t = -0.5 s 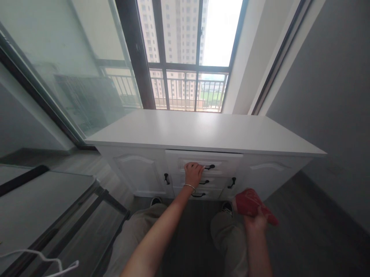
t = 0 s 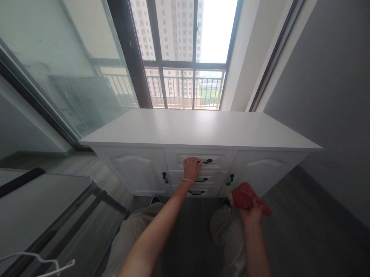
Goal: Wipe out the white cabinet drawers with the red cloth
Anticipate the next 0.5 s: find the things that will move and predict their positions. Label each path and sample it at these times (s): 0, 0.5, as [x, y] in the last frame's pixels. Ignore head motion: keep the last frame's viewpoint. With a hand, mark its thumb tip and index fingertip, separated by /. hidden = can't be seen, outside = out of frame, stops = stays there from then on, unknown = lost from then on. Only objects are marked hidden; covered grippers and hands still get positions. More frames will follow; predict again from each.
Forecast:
left hand: [201, 163]/[200, 163] [202, 189]/[202, 182]

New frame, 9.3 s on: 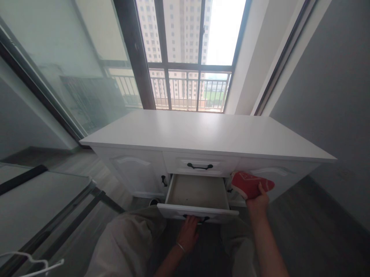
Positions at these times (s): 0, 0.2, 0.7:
white drawer with black handle: [198, 205] [197, 197] [197, 185]
left hand: [196, 234]/[201, 221] [197, 218]/[201, 207] [198, 199]/[200, 189]
right hand: [256, 182]/[258, 180] [257, 183]/[261, 181] [248, 179]/[253, 178]

